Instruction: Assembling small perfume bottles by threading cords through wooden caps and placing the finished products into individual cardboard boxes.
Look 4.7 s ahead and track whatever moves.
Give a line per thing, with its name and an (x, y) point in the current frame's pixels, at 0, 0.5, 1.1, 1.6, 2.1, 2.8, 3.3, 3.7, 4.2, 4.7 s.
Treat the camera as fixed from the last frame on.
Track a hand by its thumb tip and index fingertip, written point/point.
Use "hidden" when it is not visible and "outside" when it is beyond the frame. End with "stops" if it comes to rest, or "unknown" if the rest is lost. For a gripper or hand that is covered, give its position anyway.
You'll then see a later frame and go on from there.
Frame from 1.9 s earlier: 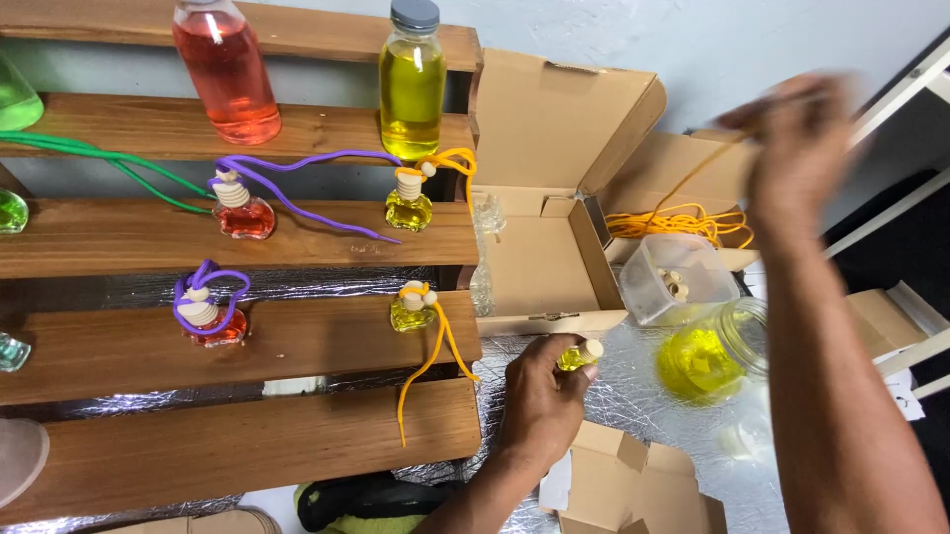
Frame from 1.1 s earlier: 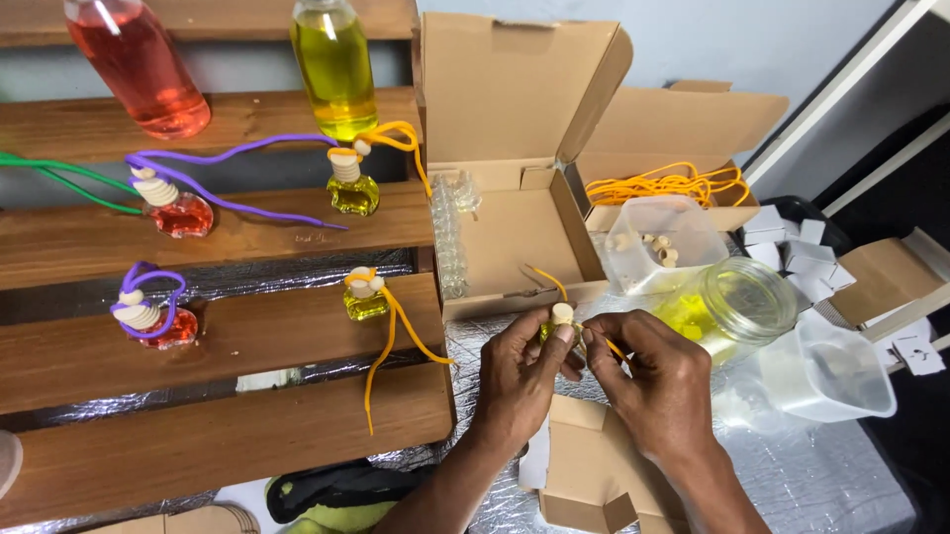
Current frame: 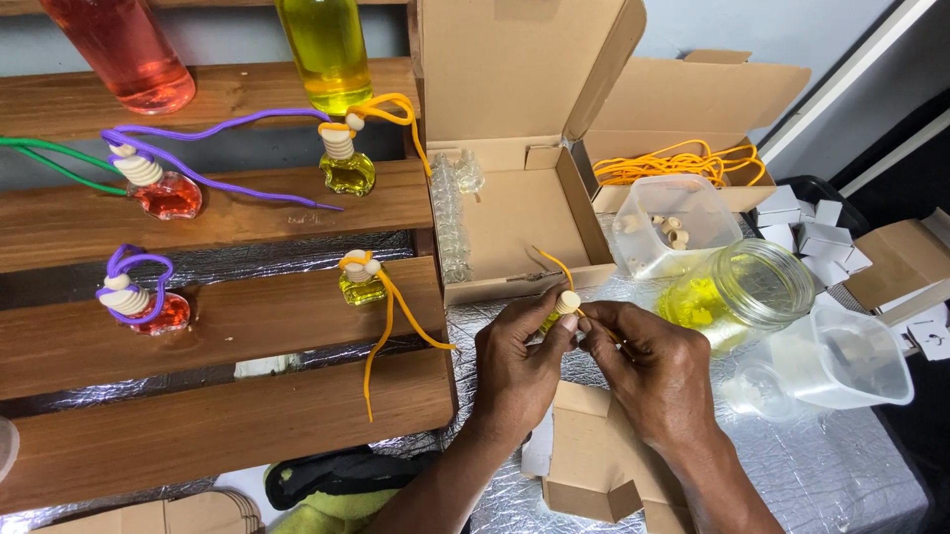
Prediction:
small glass perfume bottle with yellow liquid: (552, 319) (560, 322) (558, 320) (556, 319) (557, 322) (552, 321) (565, 324) (576, 334) (563, 332) (566, 336)
orange cord: (564, 270) (562, 269) (564, 270) (564, 269) (562, 274) (583, 368) stops
left hand: (568, 315)/(568, 287) (571, 319)/(575, 293) (563, 313)/(570, 283) (560, 316)/(566, 288) (560, 320)/(568, 293) (558, 318)/(560, 291) (556, 311)/(557, 297) (562, 316)/(571, 307) stops
right hand: (587, 326)/(581, 312) (597, 325)/(599, 321) (580, 328)/(579, 323) (592, 320)/(587, 318) (582, 322)/(575, 333) (591, 326)/(583, 328) (608, 308)/(604, 312) (600, 314)/(594, 315) (597, 312)/(594, 318) (596, 322)/(593, 337)

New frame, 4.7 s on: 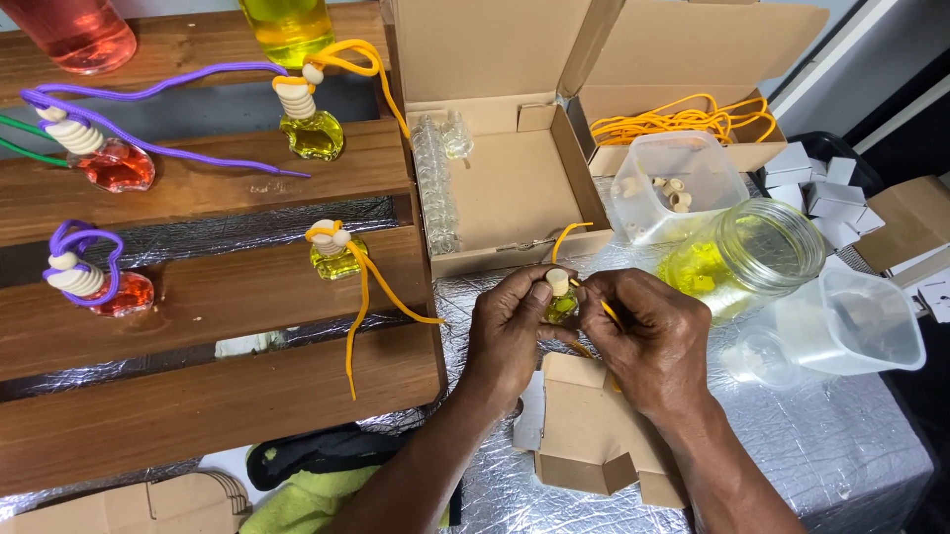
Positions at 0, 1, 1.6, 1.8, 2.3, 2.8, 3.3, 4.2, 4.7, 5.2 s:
small glass perfume bottle with yellow liquid: (560, 307) (551, 305) (555, 305) (551, 303) (549, 305) (551, 308) (536, 300) (561, 310) (569, 314) (571, 308)
orange cord: (582, 346) (571, 340) (566, 342) (567, 338) (563, 342) (561, 344) (608, 345) stops
ribbed wooden cap: (557, 280) (559, 286) (565, 288) (556, 282) (553, 283) (558, 287) (539, 277) (588, 292) stops
left hand: (545, 283)/(570, 270) (536, 290)/(563, 284) (540, 289)/(570, 282) (532, 287)/(562, 282) (531, 281)/(557, 278) (536, 292)/(562, 282) (519, 282)/(543, 275) (569, 317)/(579, 329) (582, 324)/(581, 323) (583, 308)/(590, 316)
right hand: (591, 292)/(587, 308) (583, 291)/(579, 306) (582, 295)/(575, 312) (571, 296)/(564, 312) (569, 300)/(567, 305) (581, 308)/(567, 314) (616, 280)/(604, 288) (577, 289)/(589, 303) (579, 283)/(593, 302) (569, 269)/(608, 316)

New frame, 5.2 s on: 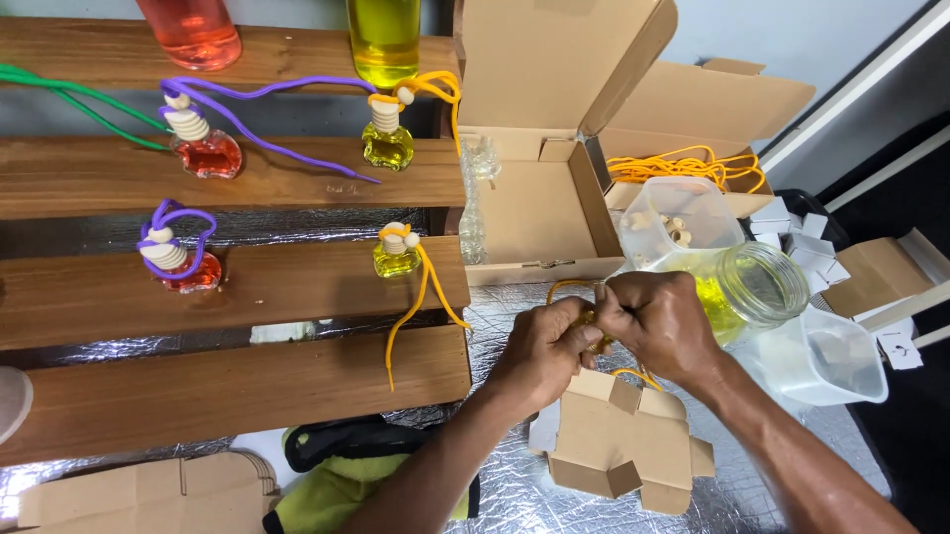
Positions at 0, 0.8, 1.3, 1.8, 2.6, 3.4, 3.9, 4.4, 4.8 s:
ribbed wooden cap: (602, 311) (605, 305) (609, 312) (609, 313) (649, 290) (648, 327) hidden hidden hidden
left hand: (600, 323)/(604, 331) (593, 318)/(597, 316) (591, 317)/(594, 321) (586, 315)/(591, 319) (583, 323)/(588, 313) (577, 325)/(591, 312) (581, 320)/(592, 311) stops
right hand: (594, 287)/(623, 331) (597, 321)/(583, 297) (602, 318)/(579, 300) (604, 318)/(575, 308) (657, 299)/(638, 282) (660, 330)/(633, 315) (708, 215)/(688, 206) (676, 221)/(648, 216) (666, 213)/(670, 219)

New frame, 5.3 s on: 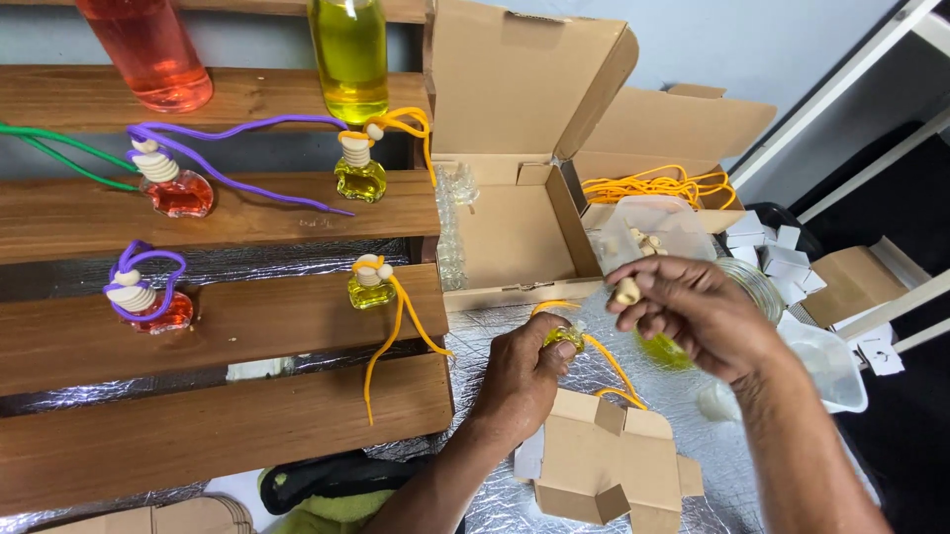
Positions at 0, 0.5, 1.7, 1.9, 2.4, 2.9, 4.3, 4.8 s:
small glass perfume bottle with yellow liquid: (563, 338) (561, 339) (563, 342) (565, 342) (564, 341) (562, 340) (564, 346) (541, 323)
orange cord: (613, 363) (613, 363) (613, 363) (613, 363) (613, 363) (613, 363) (613, 363) (592, 332)
ribbed wooden cap: (626, 292) (580, 323) (581, 334) (588, 332) (584, 333) (583, 335) (585, 337) (552, 307)
left hand: (566, 347)/(573, 337) (565, 344)/(570, 339) (567, 341)/(571, 341) (566, 342)/(572, 340) (565, 341)/(570, 337) (567, 338)/(571, 340) (573, 348)/(576, 344) (545, 329)/(551, 308)
right hand: (638, 282)/(612, 282) (591, 321)/(575, 313) (586, 333)/(575, 327) (582, 338)/(589, 330) (575, 356)/(571, 309) (582, 339)/(565, 321) (582, 341)/(576, 328) (592, 317)/(584, 306)

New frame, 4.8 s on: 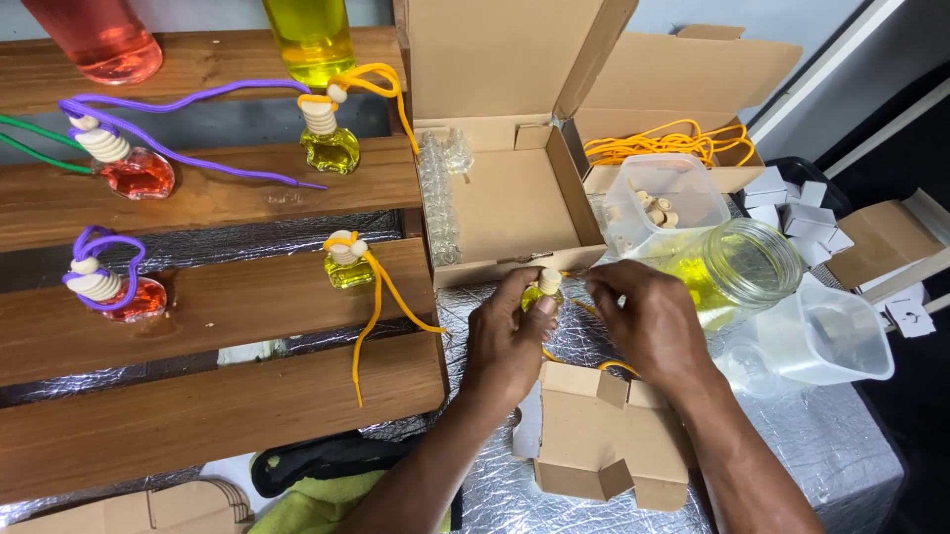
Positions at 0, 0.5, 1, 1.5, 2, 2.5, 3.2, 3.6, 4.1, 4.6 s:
small glass perfume bottle with yellow liquid: (539, 297) (551, 306) (553, 307) (549, 306) (545, 307) (543, 308) (551, 315) (564, 314) stops
orange cord: (585, 307) (590, 361) (614, 354) (614, 357) (611, 358) (558, 271) (609, 363) stops
ribbed wooden cap: (549, 279) (550, 282) (557, 287) (557, 288) (557, 290) (559, 294) (572, 302) (585, 305) stops
left hand: (542, 302)/(549, 280) (550, 294)/(565, 282) (560, 303)/(563, 283) (561, 304)/(558, 276) (559, 306)/(557, 279) (554, 310)/(553, 281) (562, 318)/(571, 297) (568, 319)/(580, 308) (573, 318)/(578, 320) (578, 322)/(576, 317)
right hand: (593, 289)/(585, 277) (605, 280)/(602, 281) (590, 295)/(582, 288) (587, 296)/(582, 298) (585, 296)/(577, 299) (581, 302)/(574, 311) (565, 309)/(571, 304) (571, 306)/(579, 306) (582, 295)/(590, 325) (581, 316)/(589, 299)

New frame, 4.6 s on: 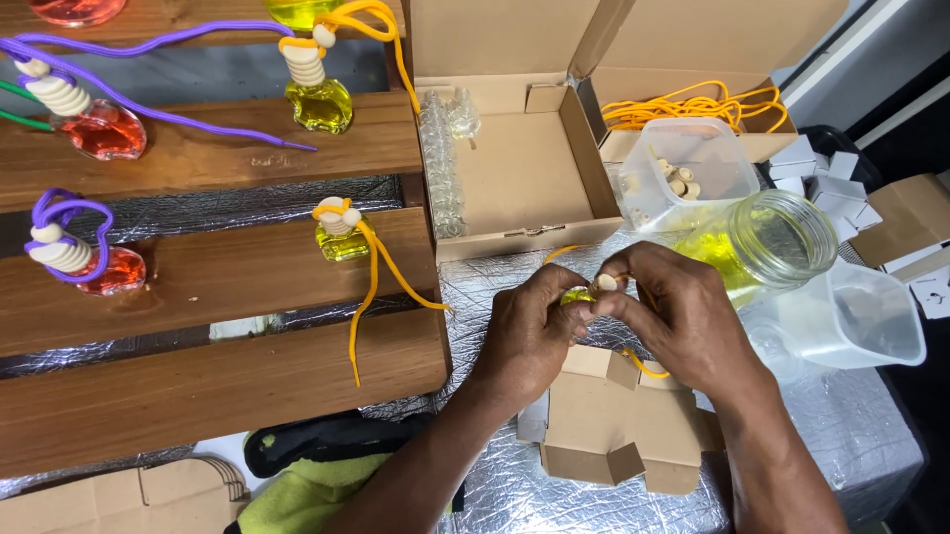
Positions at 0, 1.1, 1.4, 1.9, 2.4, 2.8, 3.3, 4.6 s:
small glass perfume bottle with yellow liquid: (576, 297) (570, 297) (570, 298) (571, 298) (570, 298) (574, 295) (570, 291) (554, 277)
left hand: (591, 301)/(590, 296) (584, 298)/(579, 296) (585, 301)/(583, 295) (584, 300)/(583, 295) (579, 302)/(583, 295) (582, 297)/(581, 294) (575, 295)/(578, 288) (558, 283)/(552, 266)
right hand: (596, 295)/(605, 277) (597, 290)/(580, 279) (590, 291)/(591, 288) (590, 293)/(582, 277) (582, 299)/(583, 274) (645, 254)/(622, 261) (588, 268)/(584, 304) (637, 255)/(618, 240)

